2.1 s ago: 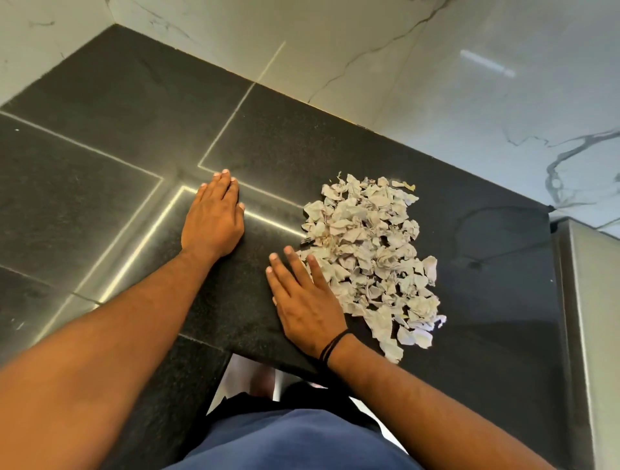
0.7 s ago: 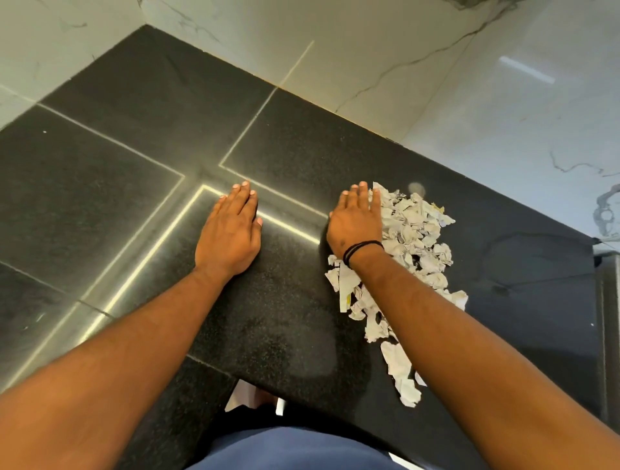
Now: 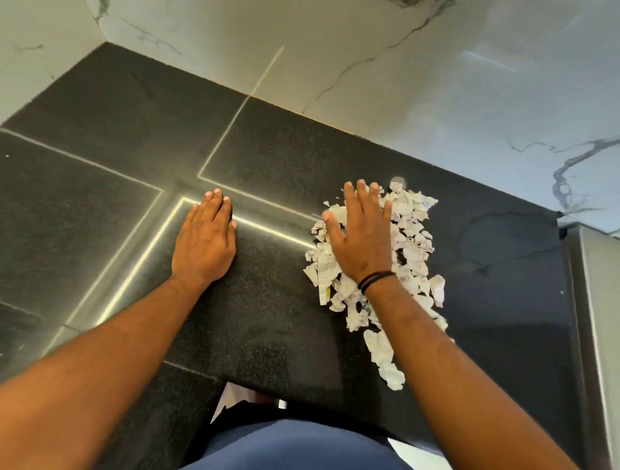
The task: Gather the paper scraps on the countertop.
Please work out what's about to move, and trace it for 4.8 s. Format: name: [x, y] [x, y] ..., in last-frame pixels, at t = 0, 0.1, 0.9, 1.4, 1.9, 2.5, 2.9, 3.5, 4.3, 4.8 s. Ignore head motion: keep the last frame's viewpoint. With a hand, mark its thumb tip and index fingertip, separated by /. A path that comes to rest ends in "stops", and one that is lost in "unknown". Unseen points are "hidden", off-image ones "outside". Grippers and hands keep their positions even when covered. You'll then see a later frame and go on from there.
pile of white paper scraps: [392, 260] [390, 255] [381, 259] [385, 261] [378, 261] [366, 263] [367, 263] [365, 266] [365, 269] [369, 262]
left hand: [230, 220]/[223, 197] [228, 223]/[224, 203] [344, 301]/[318, 259] [348, 302]/[322, 260] [350, 302]/[323, 257] stops
right hand: [329, 212]/[348, 186] [316, 266]/[339, 225] [364, 368]/[406, 309] [429, 322]/[476, 295] [442, 252]/[461, 234] [422, 192]/[431, 181] [405, 190]/[396, 186] [346, 177]/[344, 174] [398, 236]/[393, 215] [369, 347]/[394, 274]

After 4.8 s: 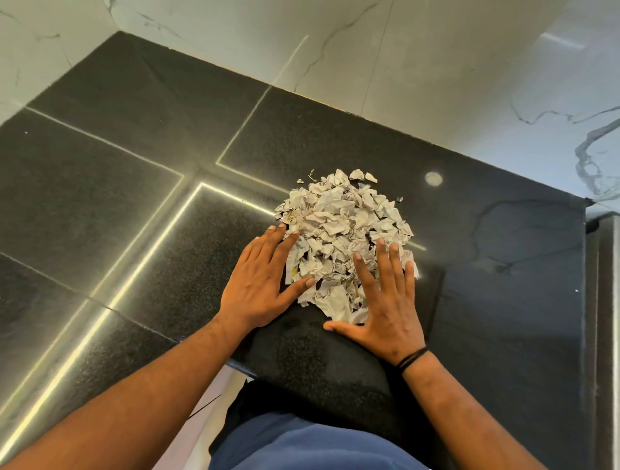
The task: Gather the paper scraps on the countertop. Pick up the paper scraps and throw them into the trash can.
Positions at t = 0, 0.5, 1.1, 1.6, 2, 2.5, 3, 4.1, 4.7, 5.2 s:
handful of white paper scraps: hidden hidden hidden hidden hidden [289, 238] [278, 245] [275, 248] [279, 248] [291, 251]
left hand: [310, 276]/[294, 230] [308, 274]/[292, 228] [248, 214]/[274, 213] [257, 205]/[290, 212] [256, 203]/[287, 211] [276, 213]/[300, 215] [240, 215]/[283, 218] [232, 215]/[276, 217] [238, 207]/[284, 208] [250, 211]/[296, 211]
right hand: [327, 324]/[359, 251] [331, 298]/[365, 239] [384, 250]/[381, 246] [354, 247]/[352, 232] [371, 244]/[371, 239] [319, 217]/[324, 199] [346, 219]/[342, 220] [334, 210]/[331, 209] [352, 250]/[363, 230] [317, 214]/[316, 212]

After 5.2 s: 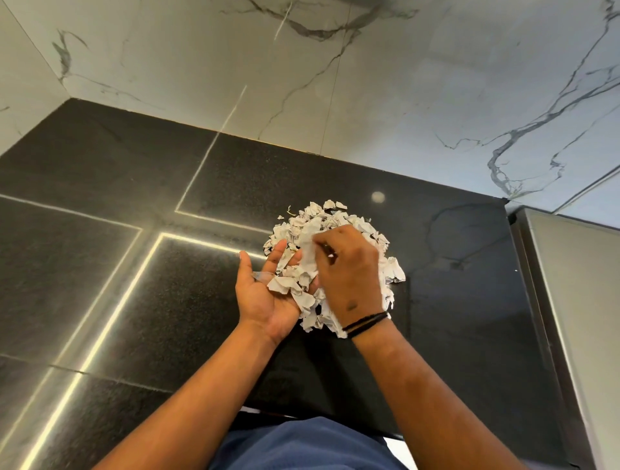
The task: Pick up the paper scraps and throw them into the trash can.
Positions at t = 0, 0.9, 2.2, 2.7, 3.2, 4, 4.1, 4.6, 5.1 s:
handful of white paper scraps: [291, 281] [286, 278] [291, 281] [295, 288] [292, 307] [283, 370] [271, 411] outside outside
left hand: [248, 251]/[288, 244] [249, 246]/[283, 237] [256, 249]/[292, 241] [261, 264]/[298, 251] [262, 299]/[301, 276] [242, 410]/[282, 355] outside/[265, 407] outside outside
right hand: [315, 243]/[314, 242] [355, 266]/[350, 271] [341, 240]/[338, 247] [385, 265]/[378, 266] [384, 281]/[377, 280] [351, 355]/[329, 328] [320, 405]/[285, 378] outside outside

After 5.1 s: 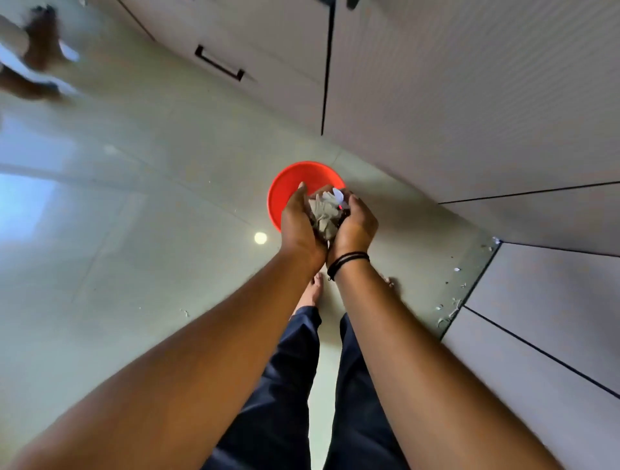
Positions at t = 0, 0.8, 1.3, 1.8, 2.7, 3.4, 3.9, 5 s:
handful of white paper scraps: [326, 212] [312, 207] [312, 207] hidden hidden hidden hidden hidden
left hand: [305, 187]/[333, 191] [308, 207]/[334, 221] [593, 274]/[599, 314] unknown
right hand: [341, 201]/[332, 195] [356, 212]/[347, 213] outside unknown

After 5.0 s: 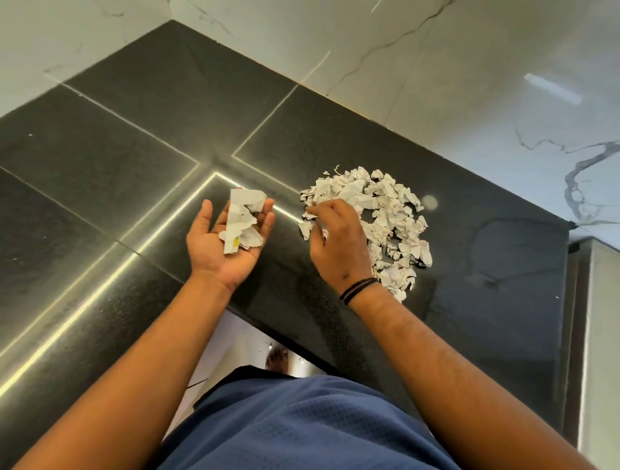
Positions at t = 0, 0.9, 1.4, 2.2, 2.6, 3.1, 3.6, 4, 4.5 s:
handful of white paper scraps: [242, 222] [255, 245] [276, 242] [270, 237] [281, 239] [277, 244] [273, 247] [278, 251] [226, 353]
left hand: [216, 201]/[246, 197] [232, 223]/[263, 220] [262, 221]/[285, 218] [253, 219]/[282, 215] [267, 219]/[292, 217] [258, 222]/[289, 217] [253, 228]/[285, 221] [263, 245]/[300, 235] [192, 405]/[229, 374]
right hand: [319, 225]/[311, 211] [268, 234]/[257, 223] [344, 246]/[345, 242] [363, 231]/[368, 218] [338, 212]/[340, 213] [370, 219]/[366, 215] [341, 212]/[340, 215] [305, 246]/[309, 248] [254, 358]/[243, 345]

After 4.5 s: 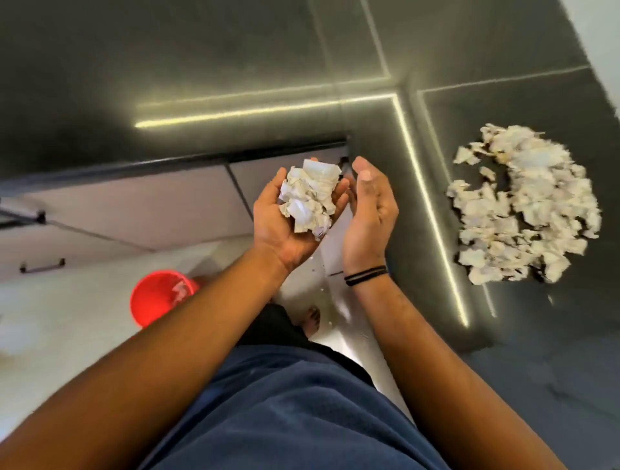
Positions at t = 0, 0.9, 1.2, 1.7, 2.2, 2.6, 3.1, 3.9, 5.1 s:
handful of white paper scraps: [310, 197] [179, 317] [178, 314] [175, 302] [175, 302] hidden hidden hidden hidden
left hand: [289, 177]/[331, 176] [133, 316]/[146, 307] [130, 320]/[145, 307] [131, 328]/[151, 318] [198, 279]/[229, 277] [338, 198]/[357, 213] [439, 174]/[442, 198] [441, 157]/[444, 182] [431, 155]/[442, 181]
right hand: [363, 174]/[356, 167] [153, 306]/[146, 307] [162, 309]/[154, 313] [170, 302]/[168, 305] [247, 275]/[239, 280] [383, 216]/[372, 218] [476, 213]/[479, 206] [486, 197]/[481, 197] [529, 166]/[525, 166]

